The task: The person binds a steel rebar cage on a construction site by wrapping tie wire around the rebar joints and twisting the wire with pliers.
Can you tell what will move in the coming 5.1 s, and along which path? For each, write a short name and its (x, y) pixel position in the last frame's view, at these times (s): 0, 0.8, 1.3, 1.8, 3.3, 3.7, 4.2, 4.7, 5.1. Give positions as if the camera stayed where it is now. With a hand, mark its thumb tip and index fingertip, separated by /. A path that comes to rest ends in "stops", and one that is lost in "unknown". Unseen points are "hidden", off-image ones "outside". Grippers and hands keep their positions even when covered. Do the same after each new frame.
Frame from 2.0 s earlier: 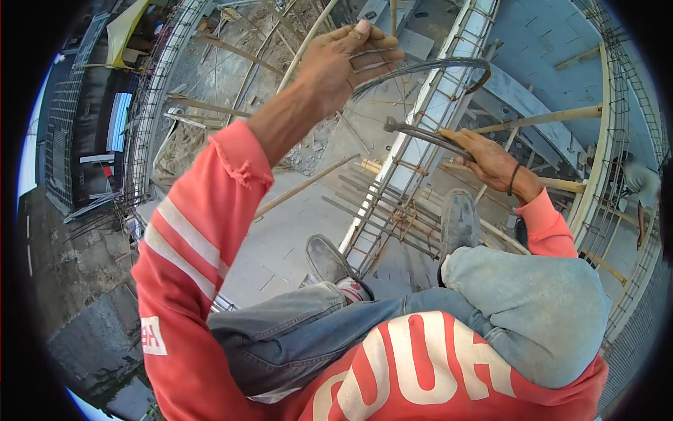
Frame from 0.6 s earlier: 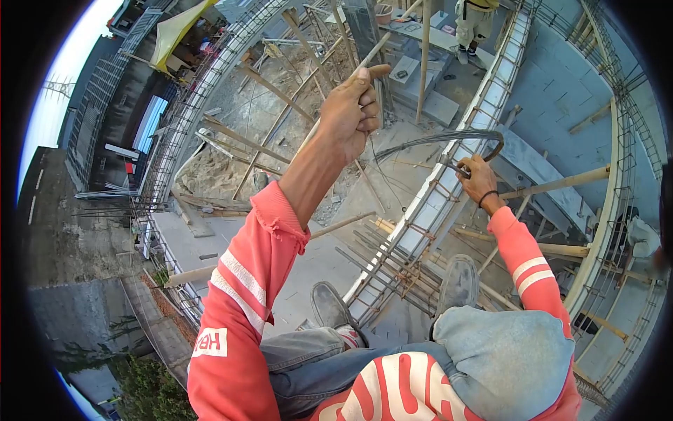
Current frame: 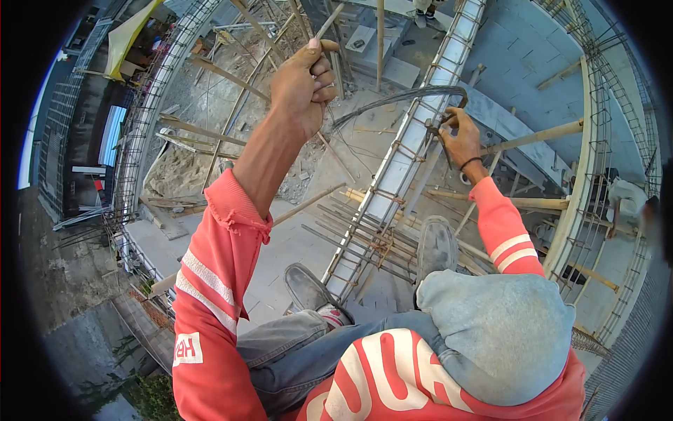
long-handled steel pliers: (442, 139) hidden hidden (458, 111) stops
thin tie wire strand: (342, 137) hidden hidden hidden (275, 223) (285, 233) (334, 255) (346, 249) (343, 249)
left hand: (313, 42)/(333, 47) (337, 31)/(357, 35) unknown
right hand: (442, 126)/(446, 113) (368, 139)/(347, 117) unknown

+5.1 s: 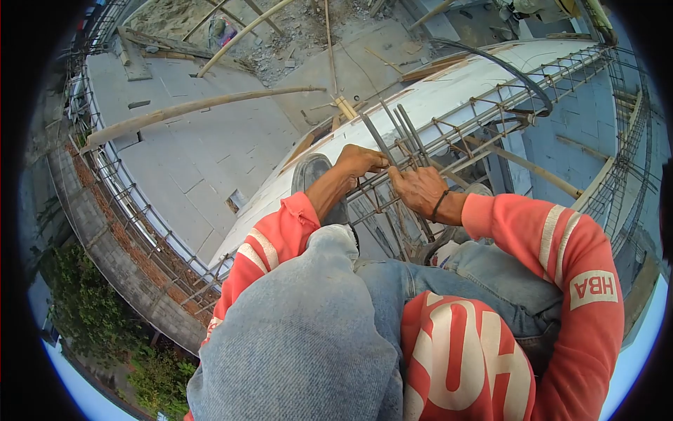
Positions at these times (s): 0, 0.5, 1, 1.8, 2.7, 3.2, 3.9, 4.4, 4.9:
thin tie wire strand: (389, 167) (385, 163) (391, 153) (386, 133) (364, 133) (408, 143) (384, 153) stops
right hand: (403, 185)/(399, 171) (395, 181)/(395, 171) (410, 154)/(410, 151) (386, 103)/(385, 101) (350, 111)/(344, 100) (442, 124)/(441, 121) (381, 139)/(390, 140) (381, 125)/(381, 124) (384, 133)/(390, 131)

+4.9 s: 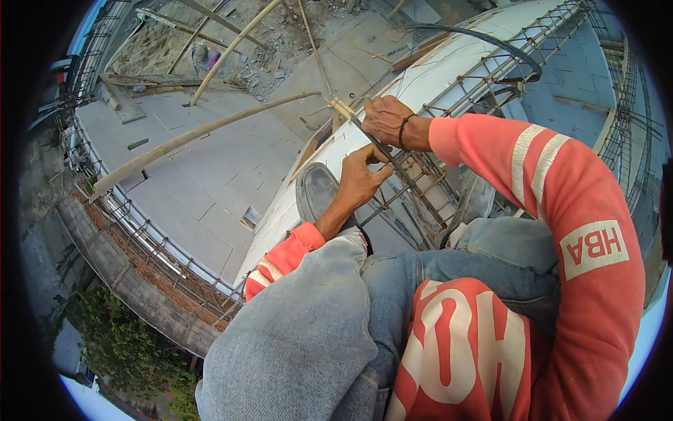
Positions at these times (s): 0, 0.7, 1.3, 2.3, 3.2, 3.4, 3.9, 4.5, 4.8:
thin tie wire strand: (383, 149) (394, 162) (395, 161) (409, 162) (446, 153) (414, 158) (422, 165) (398, 145) (409, 147)
left hand: (387, 168)/(384, 165) (389, 167)/(382, 162) (387, 163)/(386, 157) (393, 163)/(402, 158) (394, 163)/(404, 161) (394, 163)/(402, 162) (398, 166)/(404, 163) (400, 171)/(394, 163) (406, 166)/(394, 160)
right hand: (376, 130)/(381, 127) (418, 188)/(398, 162) (411, 180)/(407, 168) (413, 187)/(425, 180) (490, 156)/(490, 151) (444, 164)/(426, 131) (446, 178)/(449, 173) (405, 131)/(405, 127) (427, 132)/(428, 130)

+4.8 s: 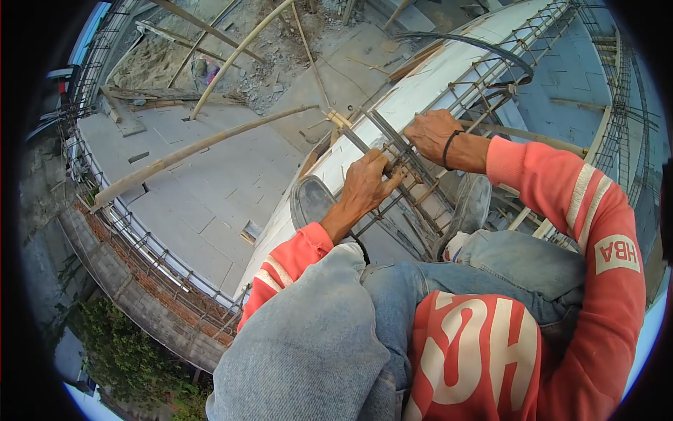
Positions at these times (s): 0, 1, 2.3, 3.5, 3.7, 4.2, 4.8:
long-handled steel pliers: (502, 85) (502, 85) (526, 58) (442, 151) (444, 153) (448, 168) (435, 150)
thin tie wire strand: (401, 156) (408, 112) (383, 158) (392, 164) stops
left hand: (398, 176)/(386, 170) (394, 167)/(391, 161) (376, 168)/(381, 163) (387, 160)/(379, 170) stops
right hand: (417, 140)/(418, 138) (392, 155)/(392, 176) outside (435, 171)/(419, 144) (433, 175)/(418, 146) (430, 181)/(424, 166) (446, 152)/(440, 132)

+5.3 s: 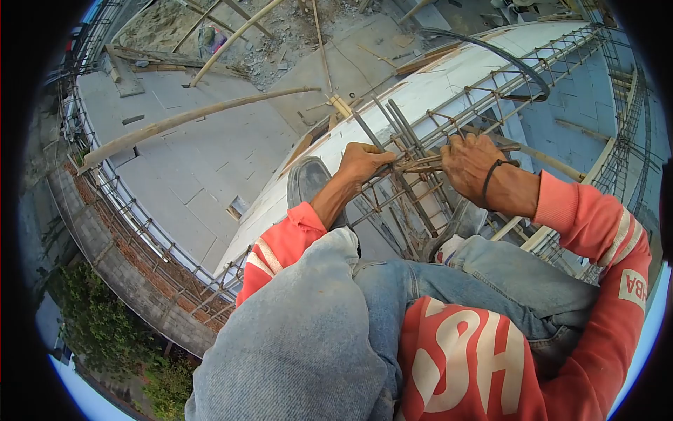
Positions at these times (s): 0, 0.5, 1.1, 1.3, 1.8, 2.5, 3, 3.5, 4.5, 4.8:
long-handled steel pliers: (447, 160) (448, 170) (448, 194) (453, 169) (440, 172) (448, 183) (452, 172) (442, 188) (467, 171) (466, 160)
left hand: (392, 156)/(387, 162) (391, 156)/(385, 159) (390, 157)/(385, 159) (388, 153)/(373, 175) (388, 149)/(370, 175) (388, 147)/(388, 167) (387, 166)/(393, 152) (390, 153)/(403, 131) (406, 175)/(417, 170) (412, 171)/(423, 162)
right hand: (458, 173)/(456, 157) (464, 184)/(455, 164) (442, 218)/(444, 212) (464, 186)/(473, 174) (472, 193)/(468, 171) (482, 204)/(481, 193) (494, 188)/(494, 187) (466, 211)/(461, 217) (482, 183)/(481, 197) (492, 173)/(489, 182)

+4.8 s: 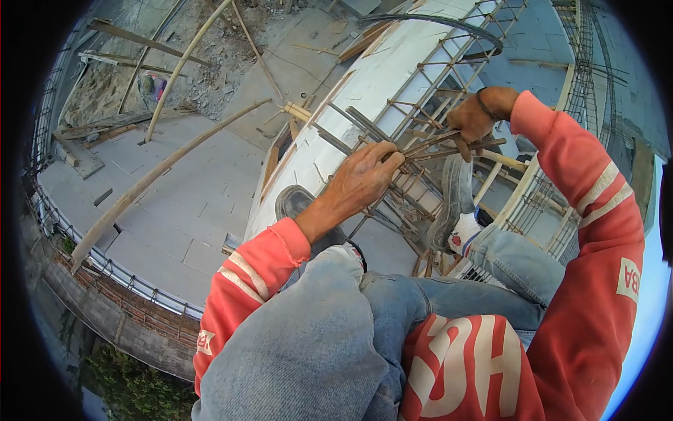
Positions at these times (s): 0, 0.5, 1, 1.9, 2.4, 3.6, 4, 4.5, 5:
long-handled steel pliers: (442, 145) (439, 147) (435, 153) (466, 173) (437, 173) (425, 177) (427, 175) (420, 155) (425, 174)
thin tie wire strand: hidden hidden hidden (391, 133) (356, 113) hidden hidden hidden hidden
left hand: (393, 173)/(401, 162) (389, 176)/(400, 170) (383, 181)/(390, 169) (375, 40)/(379, 69) (294, 37)/(305, 37) (358, 173)/(363, 163) (365, 175)/(366, 164) (368, 175)/(368, 162) (392, 185)/(400, 141)
right hand: (471, 151)/(469, 160) (466, 146)/(457, 158) (470, 152)/(458, 166) (501, 184)/(497, 177) (459, 185)/(458, 161) (453, 191)/(448, 175) (458, 192)/(444, 164) (447, 148)/(420, 123) (456, 182)/(448, 165)

